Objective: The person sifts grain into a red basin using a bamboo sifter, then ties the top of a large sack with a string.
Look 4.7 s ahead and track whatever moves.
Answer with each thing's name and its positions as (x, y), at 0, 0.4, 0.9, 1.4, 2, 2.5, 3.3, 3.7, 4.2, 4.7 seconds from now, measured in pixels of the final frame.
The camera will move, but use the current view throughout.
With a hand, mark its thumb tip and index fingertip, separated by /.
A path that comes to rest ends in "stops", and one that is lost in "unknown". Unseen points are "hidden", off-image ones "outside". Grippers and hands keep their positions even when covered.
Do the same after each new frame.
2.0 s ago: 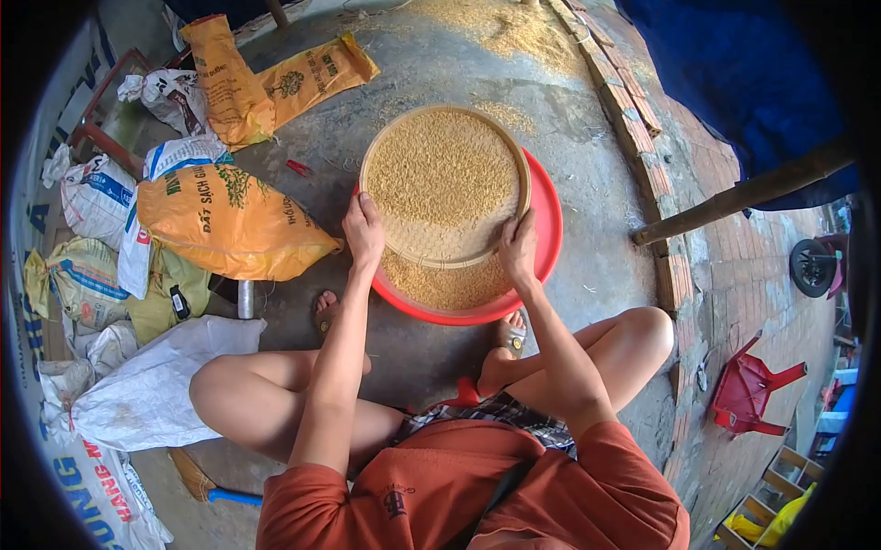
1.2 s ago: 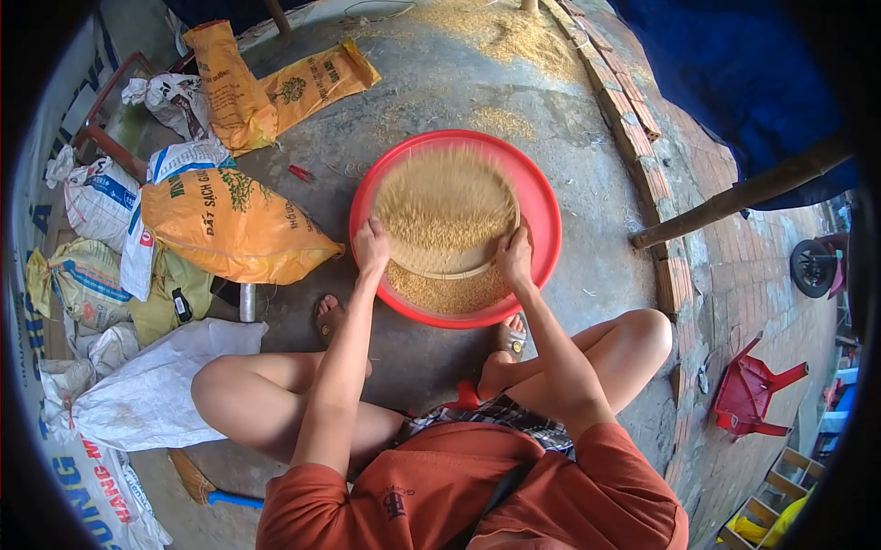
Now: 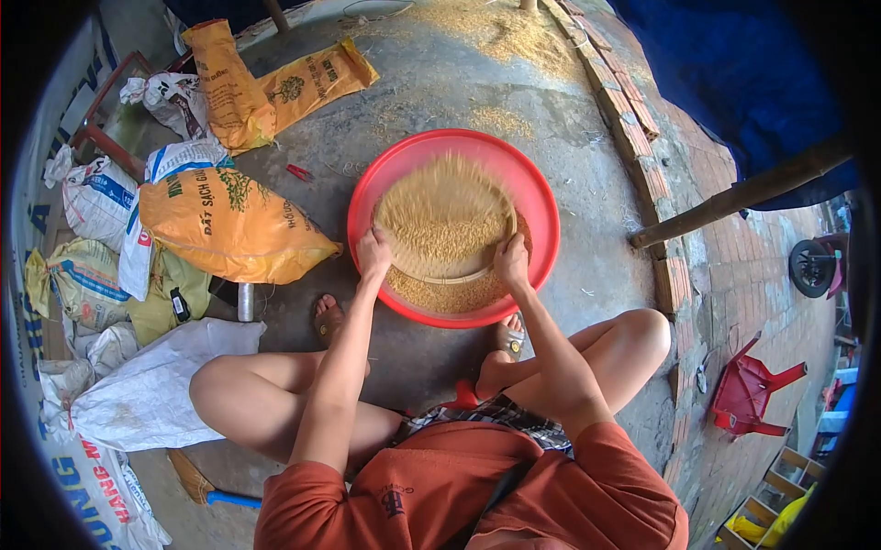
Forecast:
round bamboo sifter: (445, 223) (445, 170) (438, 194) (446, 190) (439, 201) (448, 197) (473, 195) (459, 146) (475, 211) (461, 171)
left hand: (376, 226)/(377, 230) (357, 191)/(365, 197) (360, 207)/(366, 213) (369, 204)/(372, 210) (363, 199)/(367, 209) (362, 194)/(376, 212) (354, 202)/(353, 207) (350, 203)/(354, 211) (341, 206)/(348, 211) (347, 199)/(351, 205)
right hand: (504, 240)/(512, 238) (517, 211)/(525, 211) (498, 221)/(507, 212) (506, 231)/(514, 224) (499, 223)/(491, 229) (506, 225)/(495, 220) (501, 236)/(494, 230) (496, 206)/(488, 195) (501, 243)/(492, 235) (491, 223)/(484, 208)

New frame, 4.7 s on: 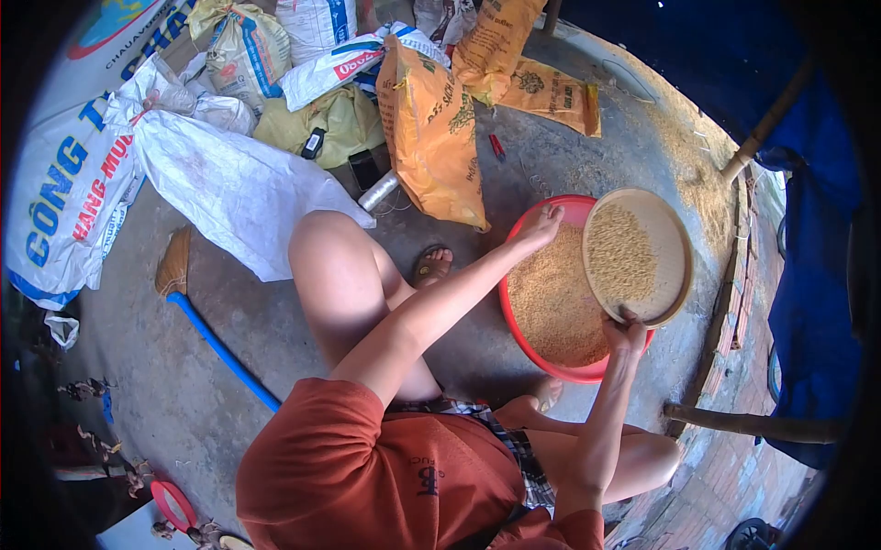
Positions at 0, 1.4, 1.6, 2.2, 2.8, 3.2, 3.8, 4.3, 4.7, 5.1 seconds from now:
round bamboo sifter: (637, 258) (636, 243) (631, 244) (636, 242) (626, 220) (624, 223) (620, 240) (604, 245) (597, 256) (588, 264)
orange printed sack with tied end: (496, 43) (496, 43) (496, 43) (496, 43) (512, 38) (515, 44) (542, 106) (541, 126) (523, 163) (543, 162)
left hand: (563, 206)/(553, 211) (567, 137)/(563, 136) (570, 125)/(567, 125) (572, 66)/(557, 50) (546, 45)/(532, 38) (542, 24)/(534, 20) (569, 55)/(556, 49) (559, 93)/(549, 83) (514, 207)/(501, 205) (542, 220)/(531, 213)
right hand: (627, 308)/(628, 294) (615, 286)/(616, 281) (609, 285)/(610, 279) (615, 279)/(616, 275) (606, 252)/(606, 247) (606, 256)/(605, 250) (603, 278)/(602, 270) (590, 284)/(590, 270) (579, 295)/(581, 286) (569, 302)/(571, 291)

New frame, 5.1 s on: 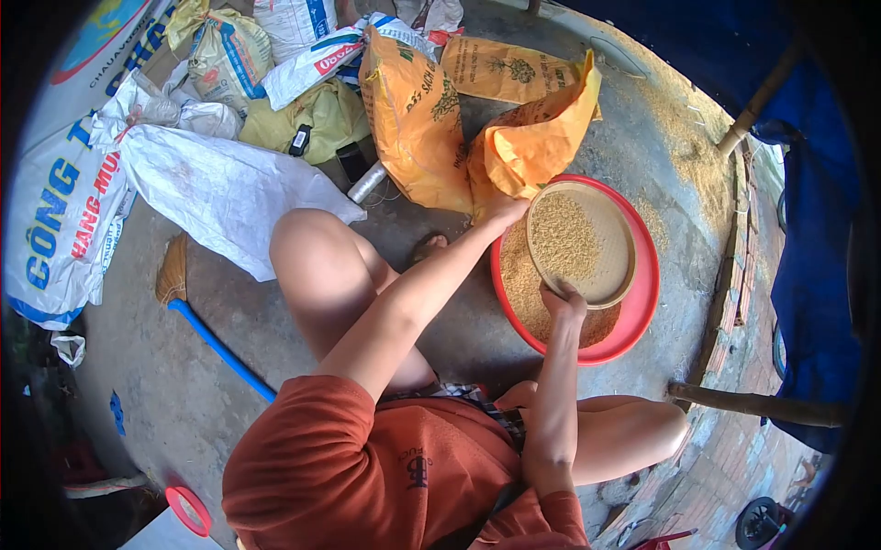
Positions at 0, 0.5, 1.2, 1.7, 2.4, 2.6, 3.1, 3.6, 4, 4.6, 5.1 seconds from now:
round bamboo sifter: (581, 245) (602, 239) (620, 254) (618, 255) (665, 219) (678, 200) (688, 173) (702, 164) (679, 164) (699, 123) (679, 134)
red plastic basin: (574, 272) (574, 272) (576, 272) (617, 282) (627, 286) stops
orange printed sack with tied end: (529, 143) (546, 136) (555, 143) (555, 143) (544, 149) (540, 143) (538, 138) (547, 159) (543, 136) (537, 152) (542, 140)
left hand: (530, 202)/(519, 195) (554, 168)/(543, 141) (508, 261)/(506, 257) (557, 296)/(552, 293) (604, 120)/(602, 104) (578, 108)/(585, 89) (552, 98)/(554, 84) (607, 162)/(617, 157) (561, 94)/(566, 84) (596, 128)/(581, 92) (567, 97)/(566, 77)
right hand: (563, 284)/(564, 273) (586, 276)/(587, 264) (599, 286)/(601, 281) (600, 288)/(601, 279) (659, 262)/(658, 257) (682, 250)/(677, 242) (705, 228)/(698, 220) (721, 229)/(713, 219) (700, 216)/(691, 211) (729, 184)/(716, 172) (702, 173)/(698, 172)

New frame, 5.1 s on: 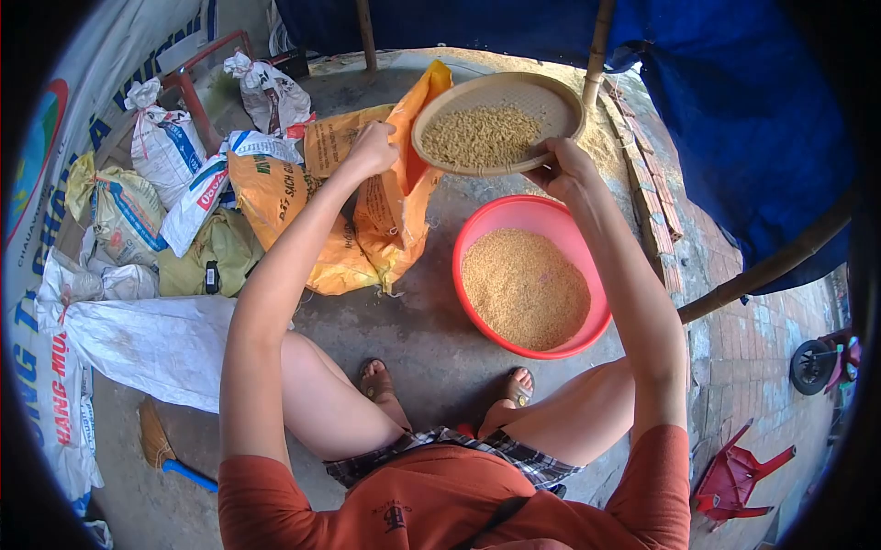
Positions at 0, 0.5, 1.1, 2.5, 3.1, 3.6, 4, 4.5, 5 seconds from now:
round bamboo sifter: (497, 124) (488, 110) (412, 93) (537, 300) (575, 260) stops
red plastic basin: (531, 276) (531, 276) (531, 276) (531, 276) (531, 274) (572, 241) stops
orange printed sack with tied end: (399, 192) (400, 197) (403, 187) (410, 175) (413, 178) (416, 179) (419, 170) (412, 153) (431, 205)
left hand: (395, 147)/(390, 129) (415, 138)/(410, 119) (397, 122)/(390, 110) (374, 135)/(370, 122) (383, 141)/(374, 128) (400, 151)/(395, 135) (429, 182)/(400, 140) (428, 177)/(423, 169) (399, 217)/(393, 218)
right hand: (539, 143)/(536, 144) (522, 116)/(518, 117) (455, 123)/(459, 101) (575, 301)/(593, 311) (489, 328)/(489, 319) (555, 296)/(566, 279) (429, 201)/(452, 176) (451, 154)/(448, 163) (468, 170)/(460, 168)

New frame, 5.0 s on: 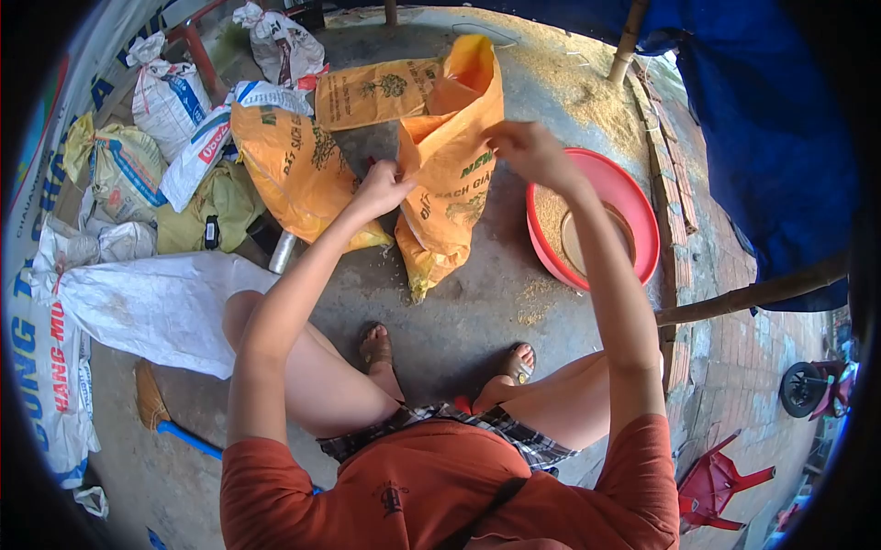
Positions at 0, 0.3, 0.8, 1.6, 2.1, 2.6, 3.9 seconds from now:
orange printed sack with tied end: (449, 168) (471, 177) (449, 154) (487, 184) (492, 233) (525, 281) (526, 262)
left hand: (414, 178)/(407, 178) (456, 248)/(457, 251) (375, 113)/(374, 126) (413, 118)/(416, 116) (506, 183)/(509, 169) (379, 248)/(379, 251) (401, 249)/(402, 251)
right hand: (496, 135)/(487, 132) (496, 71)/(548, 44) (599, 95)/(585, 96) (622, 130)/(609, 126) (506, 204)/(500, 152) (590, 282)/(579, 274) (595, 238)/(589, 230)

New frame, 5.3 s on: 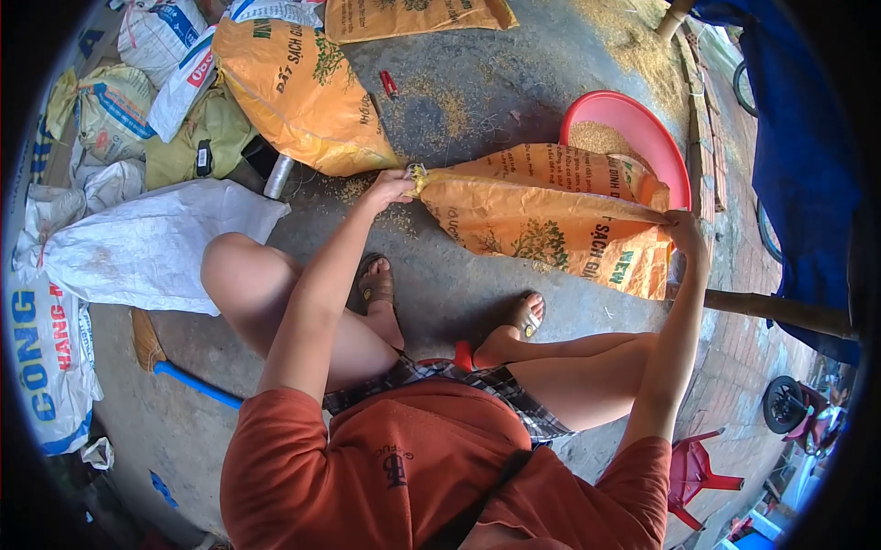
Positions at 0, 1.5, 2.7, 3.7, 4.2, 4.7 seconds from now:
orange printed sack with tied end: (551, 217) (540, 199) (560, 206) (571, 215) (574, 216) (562, 215)
left hand: (414, 186)/(416, 179) (396, 180)/(393, 176) (439, 203)/(430, 174) (446, 211)/(446, 207) (446, 205)/(443, 195) (443, 198)/(440, 191)
right hand: (663, 226)/(664, 218) (671, 181)/(671, 168) (470, 208)/(470, 196) (445, 229)/(450, 200) (455, 207)/(459, 196) (443, 215)/(456, 192)

